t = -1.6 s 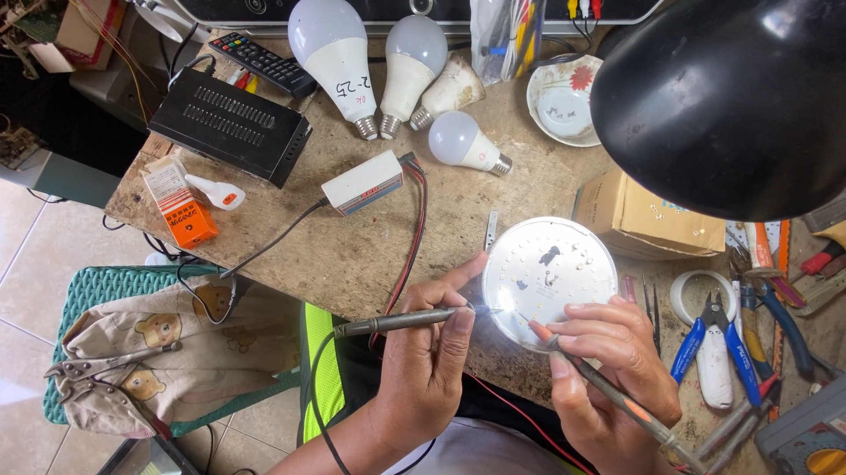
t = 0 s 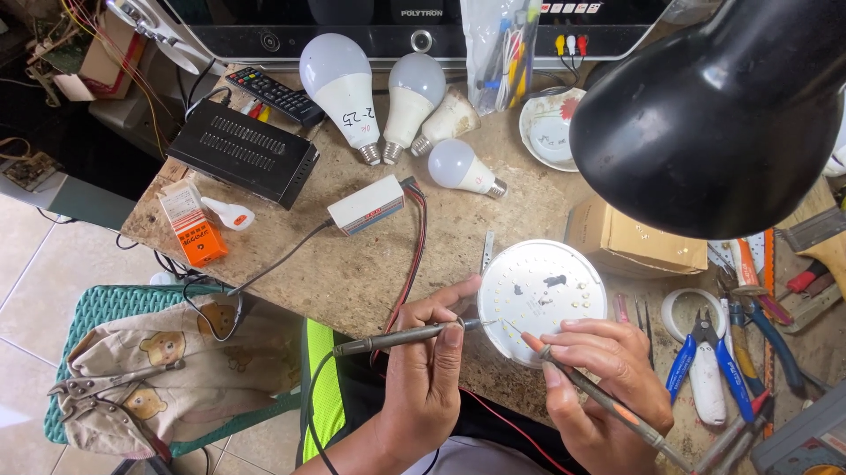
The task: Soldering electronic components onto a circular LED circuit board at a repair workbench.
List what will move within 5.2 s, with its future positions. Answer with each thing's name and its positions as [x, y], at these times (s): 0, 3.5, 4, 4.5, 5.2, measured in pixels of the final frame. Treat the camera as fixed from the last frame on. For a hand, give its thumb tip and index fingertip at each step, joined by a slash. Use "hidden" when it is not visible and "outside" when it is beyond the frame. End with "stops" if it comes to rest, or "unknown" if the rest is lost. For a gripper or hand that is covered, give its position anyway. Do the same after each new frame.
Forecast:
grey test probe with black lead: [403, 335] [360, 331] [420, 393] [452, 387] [435, 360]
grey test probe with red lead: [598, 395] hidden [762, 413] [708, 354] [692, 354]
open bulb with round white LED board: [542, 302] [585, 327] [585, 327] [585, 327] [585, 314]
left hand: [452, 328]/[454, 324] [376, 332]/[391, 312] [471, 379]/[474, 368] [503, 370]/[506, 363] [486, 342]/[486, 337]

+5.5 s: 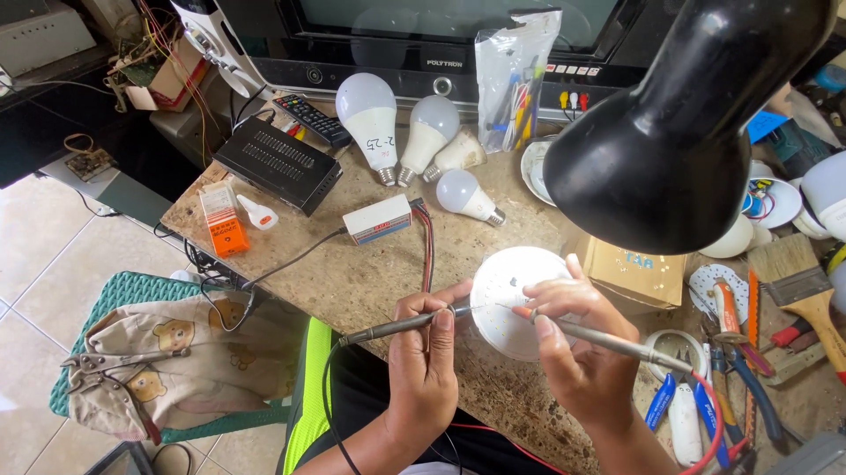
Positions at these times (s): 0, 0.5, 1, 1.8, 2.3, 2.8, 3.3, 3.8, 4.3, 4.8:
grey test probe with black lead: [399, 326] [403, 327] [406, 327] [396, 335] [410, 342] [410, 342] [409, 337] [414, 347] stops
grey test probe with red lead: [601, 339] [589, 341] [588, 341] [596, 353] [602, 352] [600, 351] [597, 356] [610, 352] stops
left hand: [445, 315]/[447, 314] [445, 315]/[448, 312] [449, 316]/[451, 311] [443, 324]/[447, 320] [455, 334]/[455, 330] [456, 332]/[456, 328] [455, 328]/[456, 323] [462, 340]/[467, 333] [466, 339]/[472, 327] [466, 340]/[468, 342]
right hand: [544, 318]/[538, 319] [535, 317]/[527, 321] [534, 317]/[525, 323] [541, 325]/[538, 329] [547, 336]/[540, 342] [545, 333]/[539, 343] [539, 334]/[537, 344] [555, 333]/[548, 344] [554, 336]/[548, 349] [549, 339]/[543, 348]

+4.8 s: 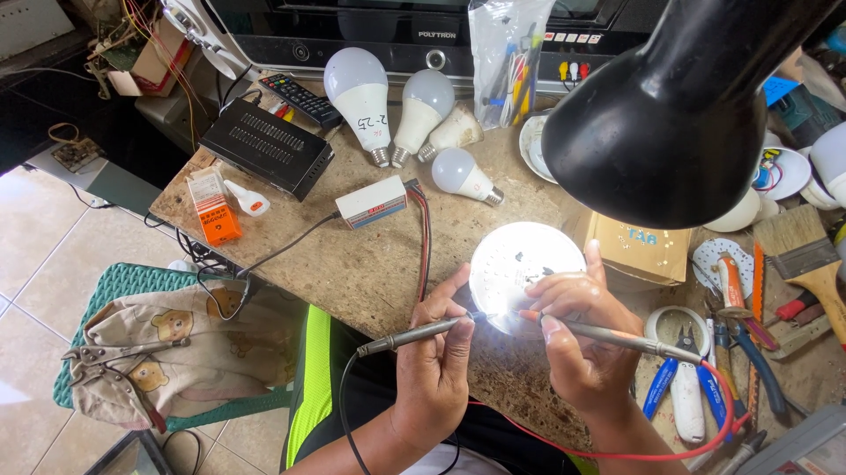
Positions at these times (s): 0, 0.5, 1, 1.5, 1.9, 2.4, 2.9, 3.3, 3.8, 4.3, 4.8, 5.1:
grey test probe with red lead: [609, 336] [606, 339] [615, 337] [629, 331] [613, 327] [609, 324] [609, 326] [623, 323] [621, 326] [613, 323] stops
left hand: [463, 324]/[465, 326] [462, 322]/[463, 327] [459, 325]/[465, 313] [464, 338]/[468, 332] [450, 318]/[456, 314] [457, 316]/[460, 304] [458, 314]/[461, 304] [452, 312]/[457, 309] [460, 315]/[461, 309] stops
right hand: [549, 322]/[542, 330] [548, 322]/[543, 330] [554, 319]/[547, 326] [566, 313]/[563, 314] [554, 309]/[550, 313] [550, 304]/[544, 311] [550, 307]/[544, 313] [562, 304]/[554, 309] [558, 306]/[552, 311] [552, 304]/[548, 310] stops

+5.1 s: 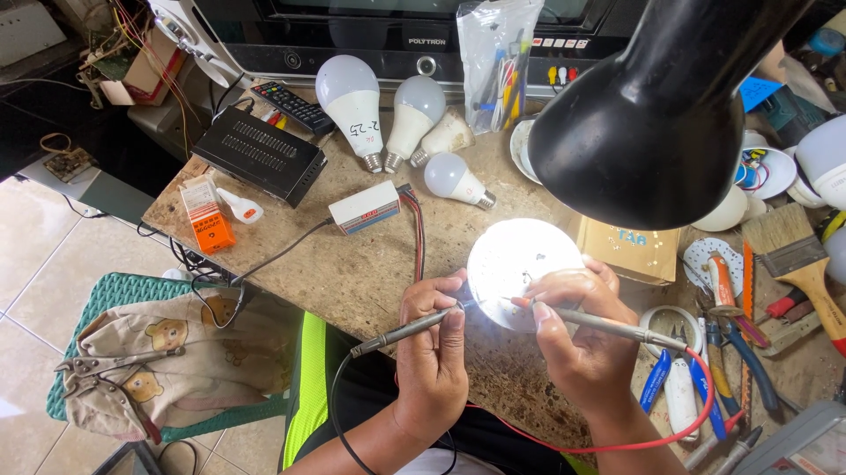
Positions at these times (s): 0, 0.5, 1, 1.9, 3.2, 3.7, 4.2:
grey test probe with black lead: [408, 331] [403, 331] [407, 329] [409, 328] [390, 304] [291, 201] [302, 151]
grey test probe with red lead: [599, 323] [607, 324] [605, 324] [600, 324] [413, 368] [349, 327] [369, 287]
small white tester box: [365, 207] [365, 207] [365, 207] [365, 207] [365, 207] [365, 208] [362, 178]
left hand: [453, 314]/[454, 306] [448, 316]/[453, 313] [451, 315]/[455, 311] [453, 315]/[457, 309] [375, 295]/[391, 271] [327, 240]/[308, 197] [323, 203]/[316, 158]
right hand: [541, 304]/[536, 310] [548, 308]/[539, 312] [544, 307]/[534, 311] [543, 307]/[535, 313] [423, 370]/[407, 341] [339, 313]/[346, 283] [354, 274]/[362, 246]

